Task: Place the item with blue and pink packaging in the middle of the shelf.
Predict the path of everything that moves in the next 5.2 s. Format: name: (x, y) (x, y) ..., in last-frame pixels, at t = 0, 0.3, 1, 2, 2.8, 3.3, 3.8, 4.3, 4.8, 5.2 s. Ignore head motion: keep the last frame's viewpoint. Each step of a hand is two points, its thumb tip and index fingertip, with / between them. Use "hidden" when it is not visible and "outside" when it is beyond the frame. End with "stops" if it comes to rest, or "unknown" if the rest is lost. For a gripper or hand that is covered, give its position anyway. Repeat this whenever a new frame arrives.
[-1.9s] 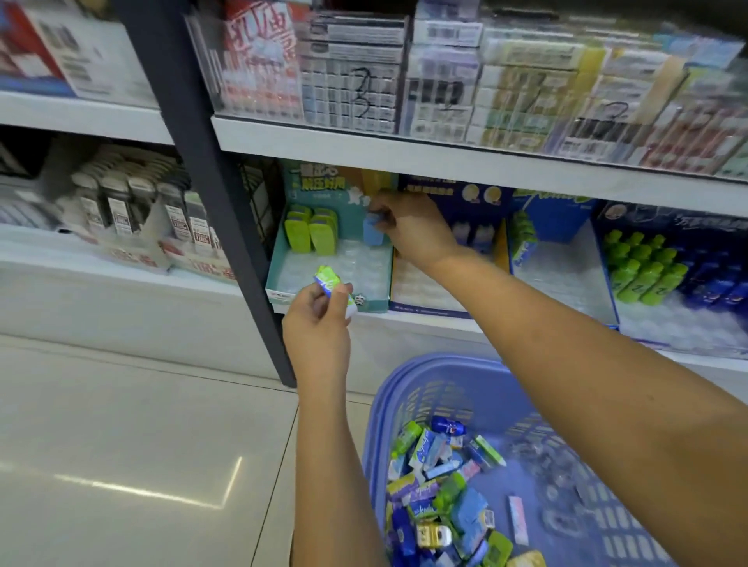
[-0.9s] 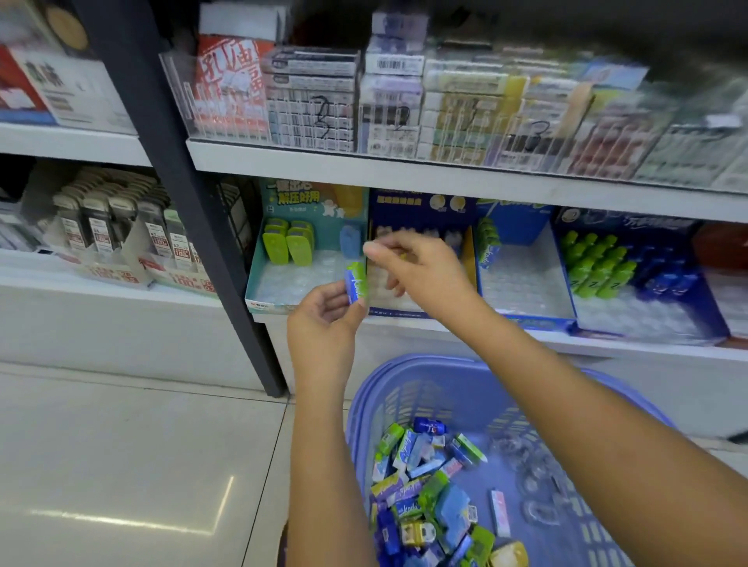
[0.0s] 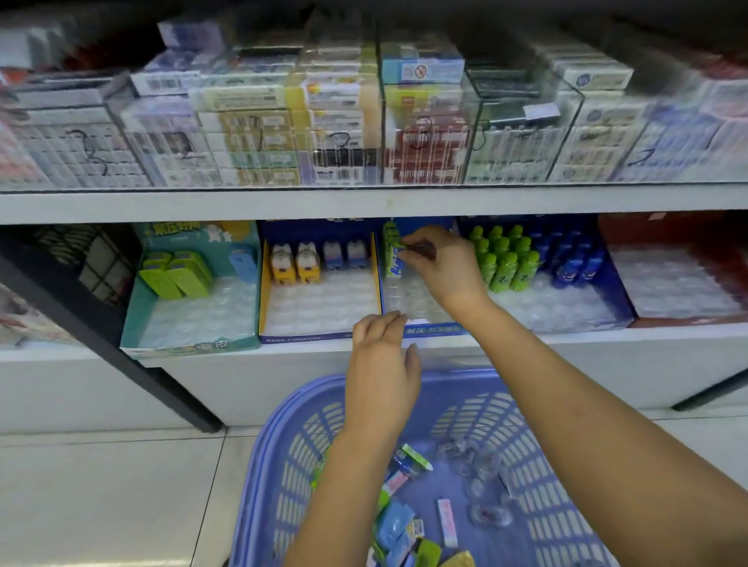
light blue oval eraser case: (394, 521) (394, 521) hidden (398, 410) (392, 336) (390, 318) (313, 333) (239, 271) stops
blue and pink wrapped eraser: hidden hidden hidden (435, 402) (427, 226) (423, 237) stops
left hand: (409, 340)/(402, 305) (404, 340)/(401, 309) (398, 521)/(394, 491) (398, 395)/(409, 400) (395, 335)/(401, 328) (399, 332)/(388, 314) (306, 311)/(284, 297) (275, 337)/(255, 337) (278, 338)/(256, 321) (278, 338)/(254, 317)
right hand: (402, 255)/(404, 246) (400, 265)/(400, 257) (438, 515)/(420, 491) (449, 402)/(439, 391) (429, 216)/(427, 208) (429, 223)/(434, 215) (309, 336)/(282, 298) (246, 269)/(245, 254) (249, 262)/(253, 256) (258, 262)/(262, 260)

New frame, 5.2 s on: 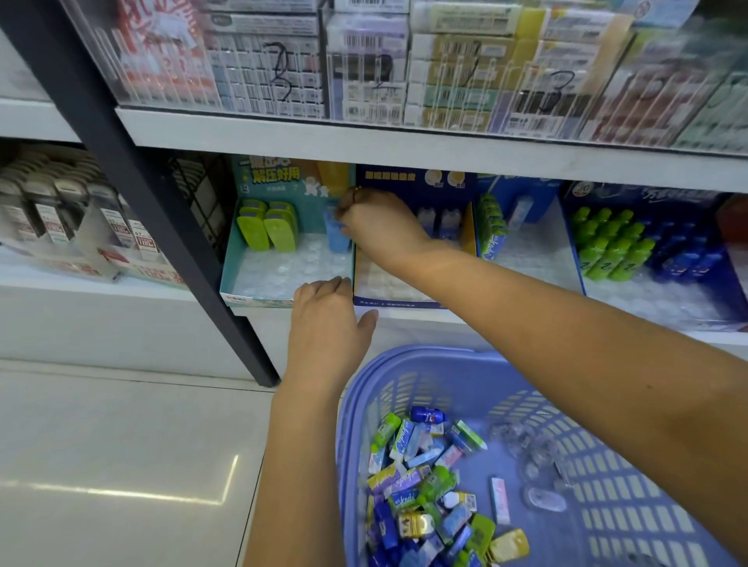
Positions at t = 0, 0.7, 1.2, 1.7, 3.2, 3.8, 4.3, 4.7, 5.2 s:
green bottle-shaped eraser: hidden hidden hidden (459, 459) (672, 246) (594, 271) (603, 272) stops
green bottle-shaped eraser: hidden hidden hidden hidden (572, 343) (551, 316) (587, 306) (616, 282) (644, 297)
left hand: (373, 301)/(346, 277) (409, 311)/(411, 307) (402, 427)/(392, 409) (393, 449)/(392, 414) (579, 305)/(602, 316) (553, 305)/(566, 305) (596, 313)/(593, 287) (635, 303)/(632, 282) (654, 315)/(637, 287)
right hand: (352, 221)/(352, 219) (415, 285)/(397, 249) (450, 481)/(429, 468) (456, 451)/(454, 436) (665, 247)/(681, 228) (589, 272)/(595, 247) (609, 272)/(618, 248) (640, 303)/(631, 289) (656, 290)/(664, 276)

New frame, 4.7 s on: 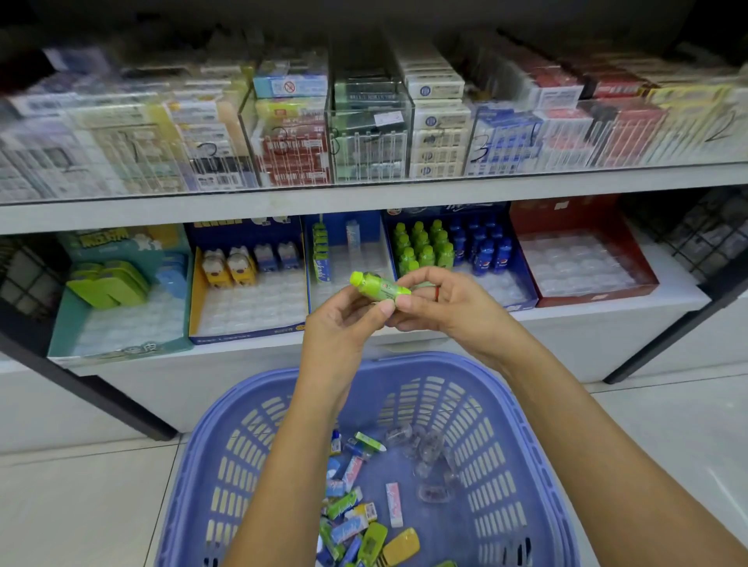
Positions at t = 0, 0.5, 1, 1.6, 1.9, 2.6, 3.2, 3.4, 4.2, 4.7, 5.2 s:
green bottle-shaped eraser: (380, 288) (411, 296) (432, 277) stops
dark blue bottle-shaped eraser: (318, 435) (318, 435) (318, 435) (318, 435) (318, 435) (337, 450) (386, 380) (409, 336) (465, 255) stops
dark blue bottle-shaped eraser: hidden hidden hidden hidden hidden hidden (350, 410) (375, 367) (392, 344) (401, 331) (403, 301)
left hand: (391, 303)/(390, 285) (421, 309)/(410, 288) (444, 350)/(430, 295) (359, 363)/(356, 376) (300, 468)/(303, 453) (295, 539)/(270, 525) (371, 376)/(381, 382) (408, 351)/(410, 353) (388, 320)/(420, 335) (401, 313)/(423, 314) (393, 300)/(404, 296)
right hand: (397, 302)/(394, 292) (410, 289)/(415, 277) (429, 273)/(432, 257) (409, 297)/(423, 290) (345, 442)/(343, 424) (334, 464)/(345, 451) (394, 389)/(379, 365) (416, 338)/(407, 319) (464, 249)/(471, 237) (462, 253)/(467, 234) (403, 298)/(411, 298)

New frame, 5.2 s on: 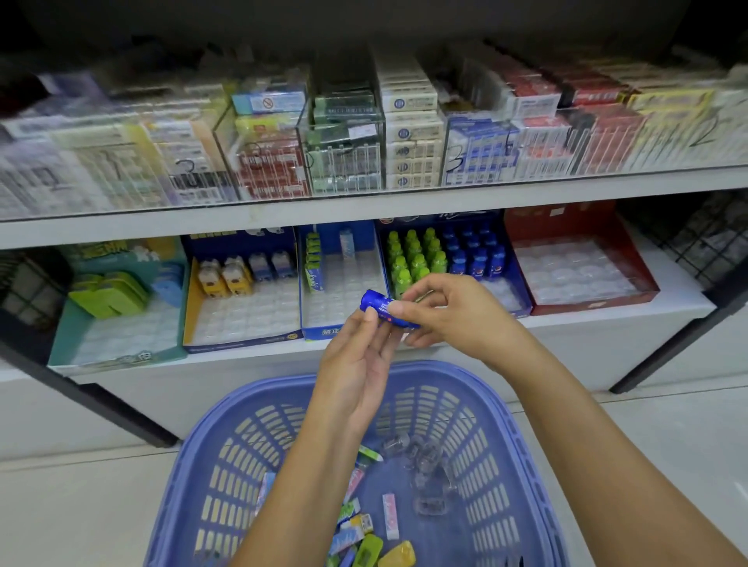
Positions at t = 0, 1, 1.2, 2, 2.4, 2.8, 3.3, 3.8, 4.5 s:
dark blue bottle-shaped eraser: (388, 310) (475, 275) (466, 278) stops
green and blue wrapped eraser: outside outside outside outside outside outside (347, 486) (366, 354) (334, 239)
green and blue wrapped eraser: hidden hidden hidden hidden (305, 499) (305, 499) (329, 455) (356, 406) (308, 329)
left hand: (377, 309)/(390, 305) (454, 346)/(450, 297) (453, 348)/(450, 297) (345, 480)/(339, 480) outside outside (302, 503)/(315, 477) (371, 393)/(357, 405) (303, 332)/(311, 330)
right hand: (386, 307)/(397, 307) (478, 273)/(478, 255) (469, 273)/(466, 263) (368, 396)/(373, 383) outside outside (342, 488)/(340, 481) (371, 359)/(364, 346) (340, 232)/(342, 225)

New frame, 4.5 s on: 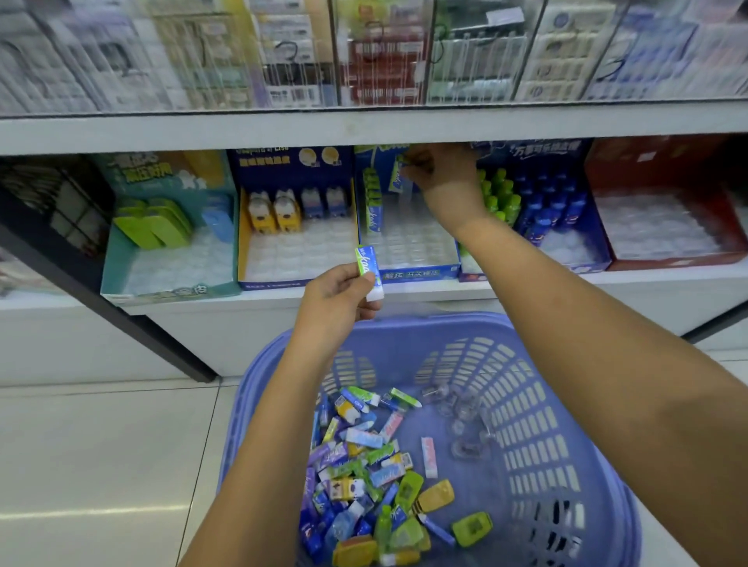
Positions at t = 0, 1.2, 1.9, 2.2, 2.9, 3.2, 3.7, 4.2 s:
green and blue wrapped eraser: (369, 272) (398, 210) (389, 188) stops
blue and pink wrapped eraser: (429, 457) (429, 457) (429, 457) (429, 457) (429, 457) (430, 460) (426, 420) (442, 219)
blue and pink wrapped eraser: (390, 426) (390, 426) (390, 426) (390, 426) (390, 426) (396, 422) (389, 416) (375, 278)
left hand: (370, 274)/(378, 272) (394, 263)/(389, 238) (418, 297)/(404, 246) (417, 295)/(410, 251) (384, 434)/(385, 422) (389, 428)/(381, 413) (403, 411)/(387, 412) (371, 273)/(388, 287)
right hand: (406, 167)/(407, 160) (405, 196)/(409, 184) (391, 183)/(390, 176) (387, 181)/(389, 175) (440, 444)/(431, 417) (428, 463)/(428, 438) (437, 423)/(428, 407) (440, 227)/(447, 208)

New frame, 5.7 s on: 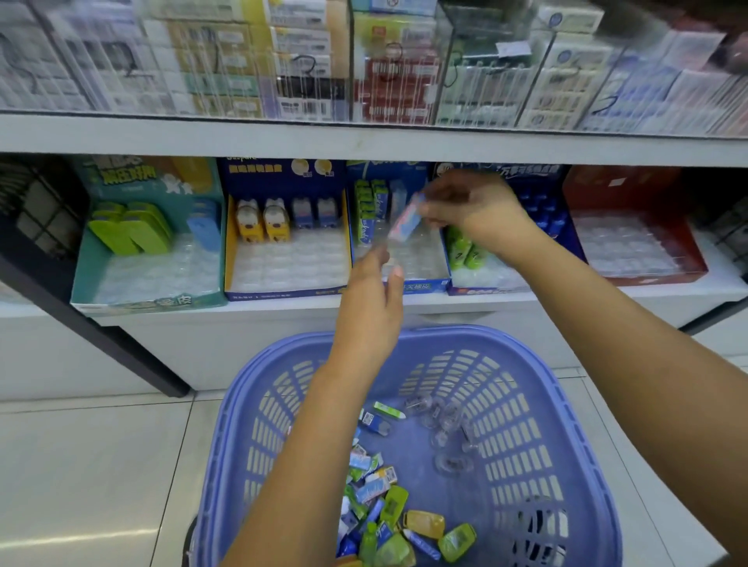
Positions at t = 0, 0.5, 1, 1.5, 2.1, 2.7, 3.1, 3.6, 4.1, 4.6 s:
blue and pink wrapped eraser: (406, 220) (416, 188) (413, 198) (413, 192) stops
blue and pink wrapped eraser: (372, 490) (372, 490) (372, 490) (372, 490) (387, 427) (407, 349) (421, 195) (414, 205) (415, 198) (415, 198)
blue and pink wrapped eraser: (360, 462) (360, 462) (360, 462) (360, 462) (357, 462) (384, 380) (387, 303) (389, 285) (389, 269) (424, 198)
left hand: (395, 264)/(386, 242) (407, 300)/(398, 254) (411, 299)/(399, 254) (374, 364)/(368, 382) (342, 461)/(356, 452) (386, 383)/(378, 380) (391, 298)/(388, 301) (392, 284)/(396, 279) (389, 272)/(389, 259) (408, 306)/(399, 260)
right hand: (421, 209)/(421, 202) (416, 176)/(420, 171) (433, 181)/(423, 183) (398, 326)/(412, 332) (378, 492)/(375, 486) (398, 336)/(396, 327) (434, 186)/(434, 179) (421, 189)/(422, 186) (400, 213)/(396, 219) (439, 189)/(440, 183)

